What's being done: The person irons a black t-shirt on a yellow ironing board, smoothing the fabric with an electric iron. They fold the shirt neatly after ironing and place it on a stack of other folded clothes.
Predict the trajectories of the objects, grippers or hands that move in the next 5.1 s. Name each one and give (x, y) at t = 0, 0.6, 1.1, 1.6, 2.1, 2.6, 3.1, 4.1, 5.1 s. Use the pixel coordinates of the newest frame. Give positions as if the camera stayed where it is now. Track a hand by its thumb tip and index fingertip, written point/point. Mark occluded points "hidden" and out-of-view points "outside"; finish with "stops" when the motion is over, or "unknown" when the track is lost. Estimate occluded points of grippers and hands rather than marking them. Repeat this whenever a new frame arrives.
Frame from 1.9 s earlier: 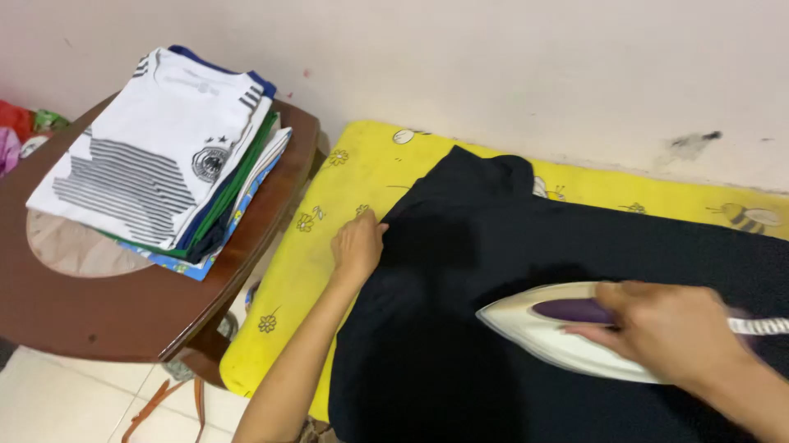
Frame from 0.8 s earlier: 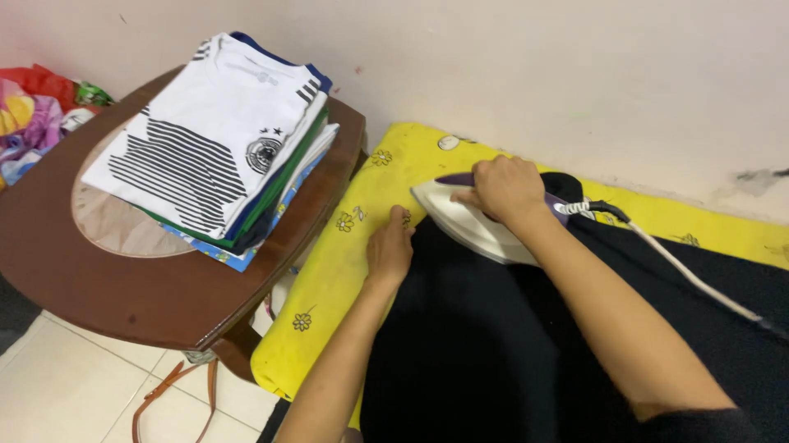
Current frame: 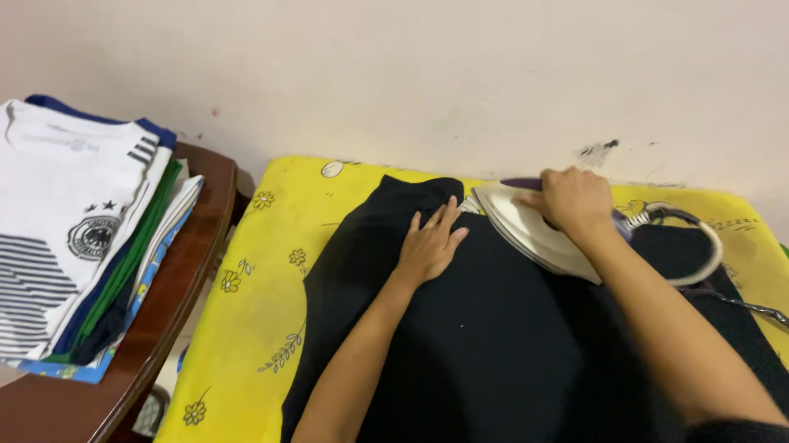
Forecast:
white and purple electric iron: (552, 226) (697, 420) (738, 367) (738, 367) (723, 326) (764, 325) (777, 259) (734, 258) (715, 307)
left hand: (466, 230)/(454, 197) (545, 253)/(534, 210) (594, 255)/(581, 222) (587, 255)/(576, 221) (581, 246)/(573, 219) (573, 248)/(569, 217) (646, 253)/(628, 220) (568, 250)/(546, 214) (567, 247)/(545, 212)
right hand: (510, 198)/(556, 194) (658, 418)/(674, 398) (684, 228)/(697, 231) (676, 270)/(673, 274) (669, 313)/(672, 281) (685, 304)/(686, 278) (739, 209)/(768, 220) (683, 216)/(717, 234) (654, 274)/(700, 285)

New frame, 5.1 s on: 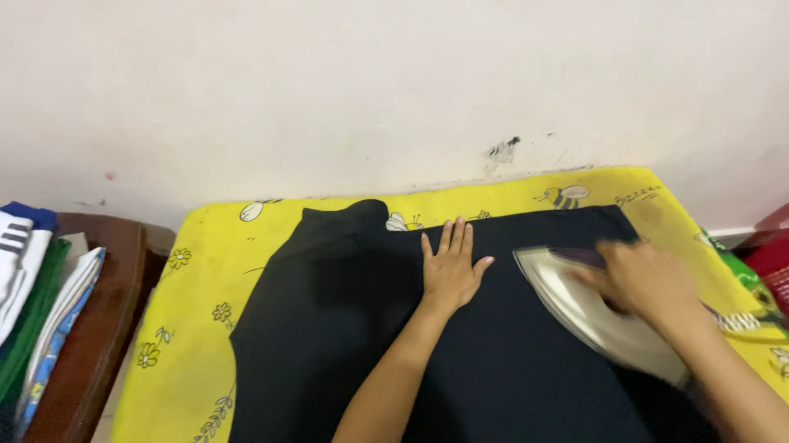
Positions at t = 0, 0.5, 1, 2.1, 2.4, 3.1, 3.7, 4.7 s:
white and purple electric iron: (607, 305) (658, 287) (655, 289) (656, 346) (646, 272) (640, 285) (624, 383) (360, 406)
left hand: (491, 256)/(468, 224) (492, 257)/(468, 225) (491, 258)/(469, 225) (492, 258)/(469, 225) (492, 258)/(469, 225) (491, 258)/(468, 226) (402, 347)/(399, 304) (248, 404)/(230, 376)
right hand: (567, 271)/(610, 274) (632, 252)/(680, 255) (621, 257)/(666, 256) (617, 327)/(659, 299) (614, 241)/(668, 241) (617, 265)/(659, 263) (610, 389)/(626, 351) (346, 385)/(358, 365)

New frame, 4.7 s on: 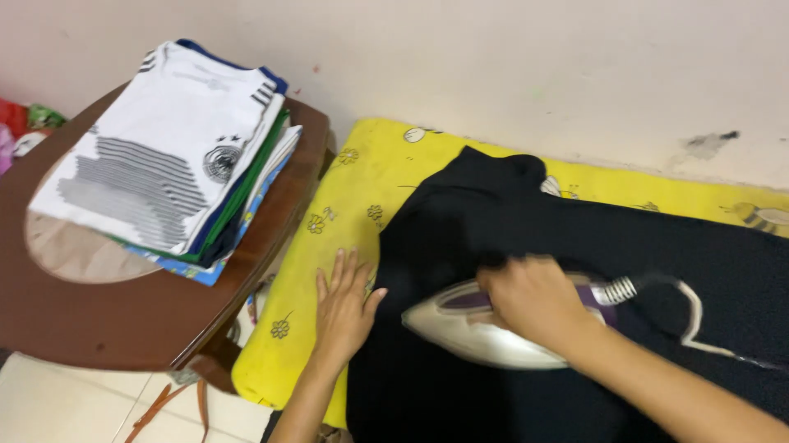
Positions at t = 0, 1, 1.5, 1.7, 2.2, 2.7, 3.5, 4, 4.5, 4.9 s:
white and purple electric iron: (505, 322) outside outside stops
black t-shirt: (561, 326) (561, 326) (561, 326) (561, 326) (565, 326) (583, 278) (603, 293) (612, 295) (584, 303) (614, 300)
left hand: (385, 290)/(373, 264) (388, 271)/(377, 248) (464, 242)/(453, 213) (462, 243)/(452, 211) (468, 195)/(441, 171) (474, 134)/(471, 119) (418, 305)/(400, 265) (427, 410)/(416, 400) (369, 421)/(370, 425) (554, 421)/(575, 356)

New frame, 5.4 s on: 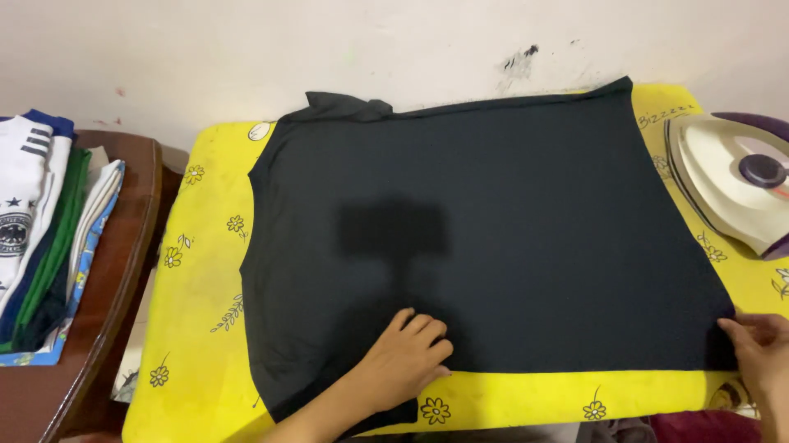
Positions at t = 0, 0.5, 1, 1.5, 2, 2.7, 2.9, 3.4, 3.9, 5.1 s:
white and purple electric iron: (737, 180) (737, 180) (737, 180) (737, 180) (737, 180) (737, 180) (737, 180) (737, 180) (737, 180) (708, 344)
left hand: (448, 372)/(444, 354) (453, 364)/(444, 363) (451, 368)/(445, 364) (461, 388)/(447, 364) (492, 336)/(468, 328) (509, 296)/(506, 249) (522, 340)/(530, 288) (539, 391)/(568, 348) (579, 412)/(610, 366) unknown
right hand: (721, 313)/(736, 315) (741, 312)/(756, 314) (750, 318)/(762, 306) (745, 339)/(744, 300) (637, 268)/(651, 231) (670, 288)/(719, 266) (715, 312)/(754, 295) (634, 353)/(659, 309) (744, 168)/outside (660, 382)/(711, 352)

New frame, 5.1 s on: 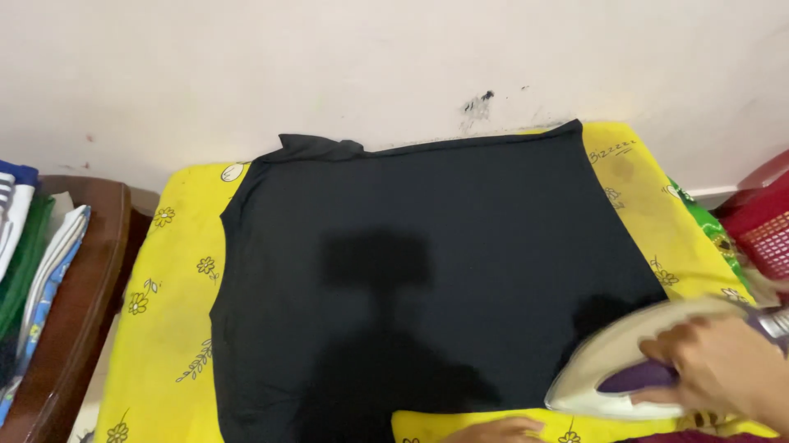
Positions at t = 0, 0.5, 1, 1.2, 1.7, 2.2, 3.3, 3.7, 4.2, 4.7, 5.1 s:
white and purple electric iron: (666, 363) (494, 235) (598, 374) (659, 356) (424, 338) (546, 336) (218, 363) (230, 381) (494, 366) (260, 229) (268, 295)
right hand: (627, 403)/(670, 371) (465, 230)/(487, 205) (584, 414)/(612, 376) (646, 352)/(698, 349) (402, 352)/(439, 311) (531, 322)/(575, 297) (216, 350)/(252, 310) (232, 370)/(262, 332) (491, 367)/(535, 337) (251, 223)/(281, 192) (277, 303)/(304, 264)

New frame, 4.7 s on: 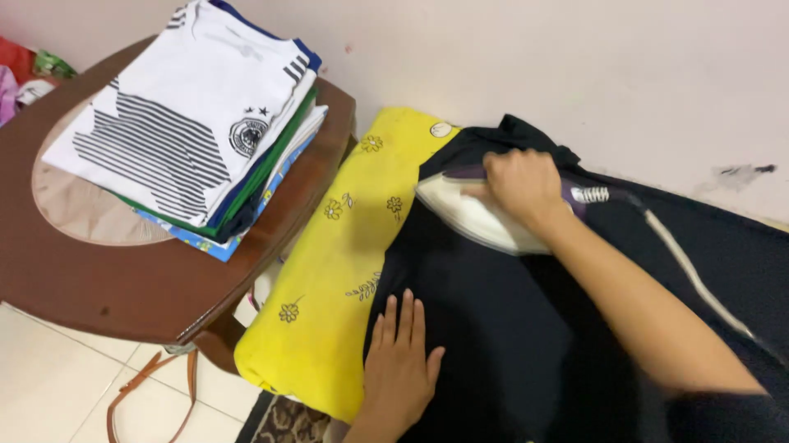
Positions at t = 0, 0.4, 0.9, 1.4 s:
white and purple electric iron: (496, 209) (497, 281) (475, 204) (662, 330)
left hand: (442, 348)/(419, 300) (429, 344)/(399, 297) (437, 347)/(412, 303) (432, 349)/(410, 302)
right hand: (460, 194)/(501, 177) (463, 281)/(500, 256) (436, 191)/(476, 165) (627, 310)/(677, 307)

